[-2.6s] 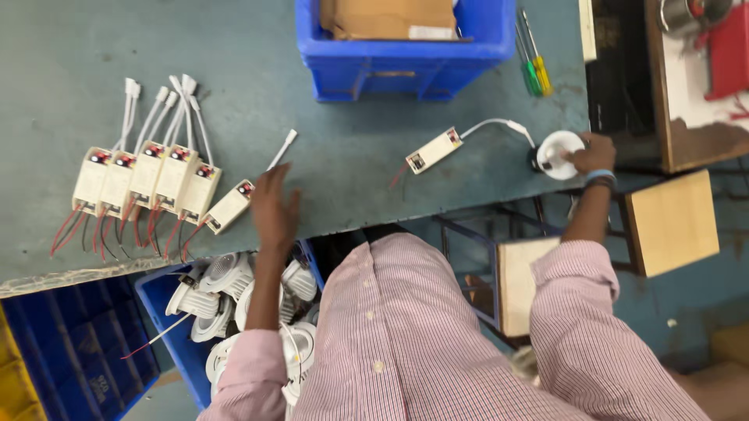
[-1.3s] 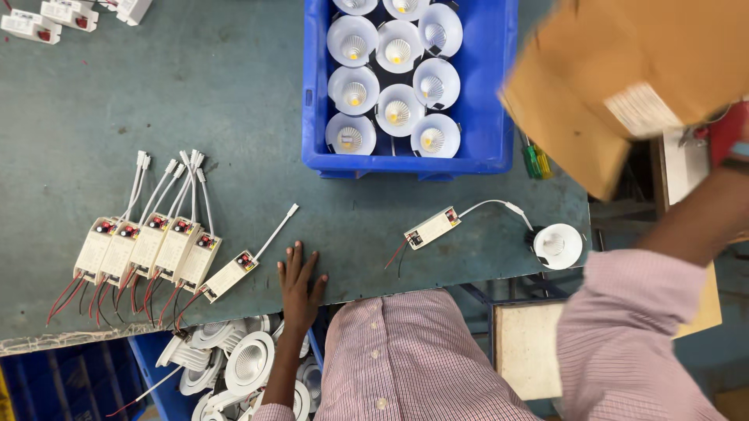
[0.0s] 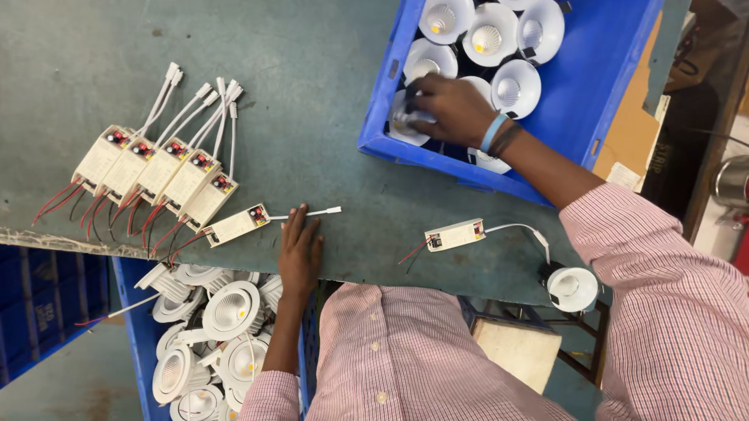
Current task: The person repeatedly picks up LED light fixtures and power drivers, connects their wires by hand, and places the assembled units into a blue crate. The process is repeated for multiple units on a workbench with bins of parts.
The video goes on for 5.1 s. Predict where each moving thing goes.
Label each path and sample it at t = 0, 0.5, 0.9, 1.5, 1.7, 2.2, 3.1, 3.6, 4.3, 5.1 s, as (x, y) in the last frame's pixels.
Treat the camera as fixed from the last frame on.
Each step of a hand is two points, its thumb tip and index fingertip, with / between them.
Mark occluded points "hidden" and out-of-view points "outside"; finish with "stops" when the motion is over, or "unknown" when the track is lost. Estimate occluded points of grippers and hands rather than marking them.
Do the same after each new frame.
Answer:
white round LED downlight: (408, 120) (408, 120) (408, 120) (397, 133) (428, 133) (543, 180) (390, 265) (401, 256) stops
cream LED driver with wires: (236, 225) (236, 225) (236, 225) (245, 251) (262, 258) (268, 261) (260, 270) (253, 281) (268, 288) (271, 288)
left hand: (319, 238)/(316, 220) (313, 234)/(310, 216) (313, 235)/(315, 223) (307, 250)/(305, 242) (329, 263)/(327, 256) (340, 269)/(338, 255) (310, 286)/(305, 276) (317, 298)/(315, 289) (330, 314)/(333, 307) (336, 306)/(335, 304)
right hand: (411, 124)/(410, 107) (407, 131)/(398, 121) unknown

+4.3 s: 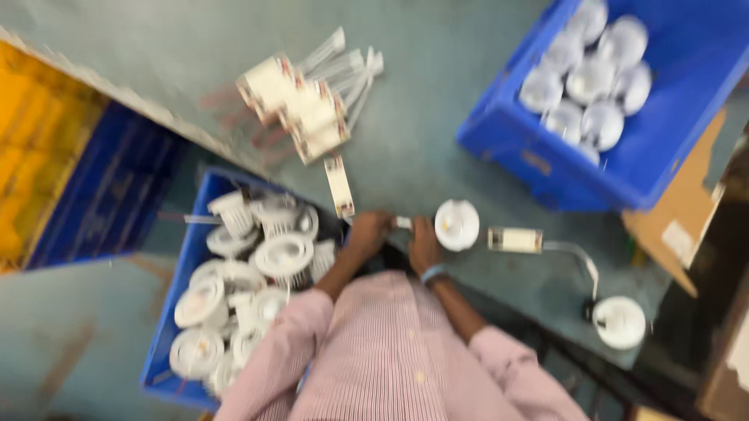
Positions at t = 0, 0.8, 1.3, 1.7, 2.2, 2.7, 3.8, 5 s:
white round LED downlight: (456, 225) (456, 225) (456, 225) (416, 219) (547, 340) (588, 302) (615, 312) (615, 312)
white round LED downlight: (556, 137) (556, 137) (556, 137) (556, 137) (556, 137) (556, 137) (593, 159) (461, 179)
cream LED driver with wires: (339, 187) (343, 186) (333, 187) (319, 189) (474, 268) (498, 215) (495, 232) (495, 232)
cream LED driver with wires: (306, 99) (306, 99) (306, 99) (306, 99) (306, 99) (306, 99) (306, 99) (370, 168)
left hand: (388, 225)/(392, 221) (396, 221)/(395, 220) (378, 230)/(387, 221) (311, 197)/(333, 185) (468, 281)/(480, 258) (503, 228)/(521, 210) (518, 249)/(524, 226) (359, 169)/(366, 144)
right hand: (418, 237)/(414, 227) (417, 234)/(412, 222) (400, 245)/(395, 226) (409, 243)/(437, 212) (544, 336)/(592, 362) (596, 294)/(642, 312) (607, 149)/(612, 137) (452, 202)/(458, 154)

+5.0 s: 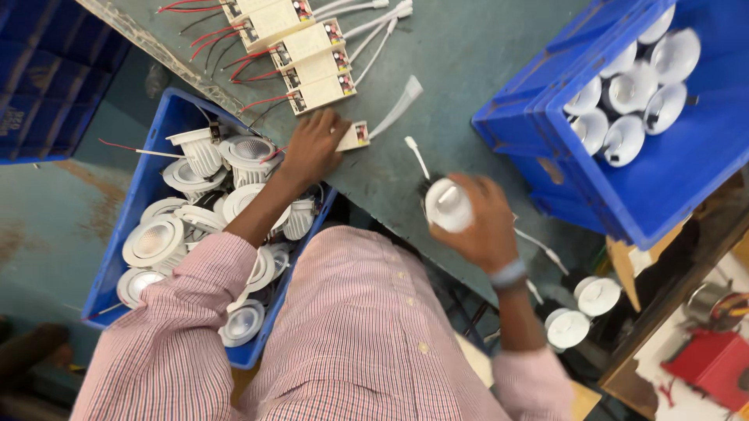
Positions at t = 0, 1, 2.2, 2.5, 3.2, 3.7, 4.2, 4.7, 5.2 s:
white round LED downlight: (449, 205) (459, 167) (459, 167) (459, 167) (458, 170) (535, 263) (570, 285) stops
white round LED downlight: (589, 131) (589, 131) (589, 131) (589, 131) (589, 131) (589, 131) (589, 131) (564, 144) (658, 159)
cream LED driver with wires: (346, 138) (270, 118) (289, 136) (290, 136) (291, 135) (378, 186) (471, 216) stops
left hand: (334, 150)/(347, 122) (349, 149)/(364, 136) (382, 165)/(382, 159) (382, 169)/(383, 163) (318, 165)/(333, 134) (374, 202)/(386, 175) (449, 216)/(467, 201) (422, 221)/(425, 200) (400, 216)/(399, 195)
right hand: (434, 228)/(454, 177) (388, 162)/(378, 145) (392, 171)/(395, 164) (393, 172)/(395, 164) (408, 192)/(426, 174) (505, 250)/(549, 265) (536, 278)/(573, 287) (566, 143)/(584, 125) (626, 178)/(698, 134)

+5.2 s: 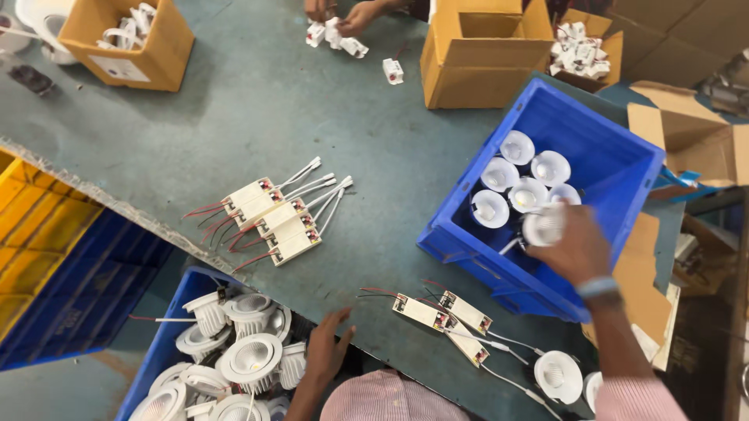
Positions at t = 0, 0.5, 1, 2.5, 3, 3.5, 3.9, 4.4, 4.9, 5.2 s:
white round LED downlight: (544, 227) (391, 272) (396, 257) (397, 262) (397, 262) (397, 262) (397, 262) (393, 266) (444, 317) (517, 327)
cream LED driver with wires: (295, 242) (295, 242) (295, 242) (278, 275) (280, 274) (285, 273) (284, 274) (275, 278) (301, 284) (406, 281)
left hand: (352, 330)/(348, 309) (361, 280)/(370, 272) (323, 283)/(326, 278) (357, 296)/(356, 284) (361, 293)/(362, 288) (368, 292)/(367, 291) (365, 292)/(366, 290) (296, 290)/(306, 268) (301, 298)/(294, 275) (401, 292)/(403, 268)
right hand: (527, 249)/(561, 201) (376, 288)/(399, 249) (370, 268)/(408, 236) (373, 292)/(370, 285) (374, 298)/(371, 293) (375, 294)/(373, 288) (375, 296)/(377, 291) (368, 291)/(379, 281) (422, 317)/(461, 304) (491, 319)/(541, 321)

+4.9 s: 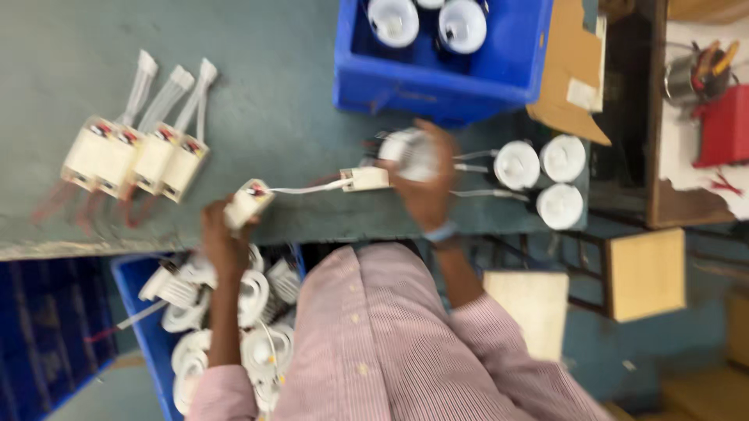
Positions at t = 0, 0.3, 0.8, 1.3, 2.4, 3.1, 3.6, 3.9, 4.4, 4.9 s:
white round LED downlight: (408, 156) (480, 129) (486, 136) (475, 134) stops
white round LED downlight: (393, 20) (393, 20) (393, 20) (393, 20) (288, 144) (282, 139) stops
cream LED driver with wires: (248, 203) (355, 143) (334, 145) stops
cream LED driver with wires: (183, 167) (183, 167) (183, 167) (210, 177) (208, 200) (199, 205) (204, 210) stops
left hand: (258, 216)/(234, 199) (355, 156)/(344, 130) (267, 144)/(250, 125) (272, 169)/(266, 151) (237, 196)/(230, 189) (250, 195)/(243, 187) (275, 194)/(270, 188) stops
right hand: (387, 167)/(419, 133) (453, 134)/(500, 110) (459, 141)/(484, 131) (414, 21)/outside (304, 142)/(265, 148) (271, 164)/(265, 161) (288, 182)/(281, 177) (287, 178)/(286, 173) (288, 181)/(291, 179) (289, 180)/(293, 179)

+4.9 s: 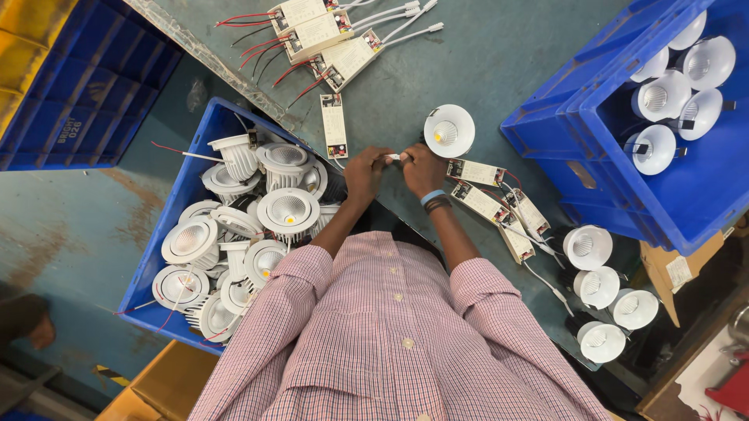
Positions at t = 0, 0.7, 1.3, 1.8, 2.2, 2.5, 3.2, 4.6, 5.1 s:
white round LED downlight: (448, 131) (437, 138) (519, 271) (559, 291) (561, 292) (562, 292) (567, 292) (567, 292) hidden
white round LED downlight: (652, 150) (652, 150) (652, 150) (652, 150) (652, 150) (647, 140) (636, 143) (451, 123) (451, 120)
cream LED driver with wires: (334, 125) (328, 121) (386, 176) (465, 186) stops
cream LED driver with wires: (352, 61) (352, 61) (352, 61) (352, 61) (352, 55) (369, 87) (355, 123) (315, 110) (317, 111)
left hand: (390, 157)/(389, 152) (339, 125)/(322, 116) (385, 173)/(368, 144) (428, 162)/(440, 153) (358, 99)/(362, 70) (364, 128)/(362, 103) (338, 122)/(350, 106) (371, 151)/(372, 144) (378, 145)/(379, 139)
right hand: (403, 155)/(405, 156) (412, 159)/(422, 146) (484, 260)/(528, 262) (544, 270)/(570, 287) (679, 156)/(723, 155) (607, 146)/(636, 128) (606, 157)/(632, 143) (418, 151)/(409, 140) (412, 145)/(408, 135)

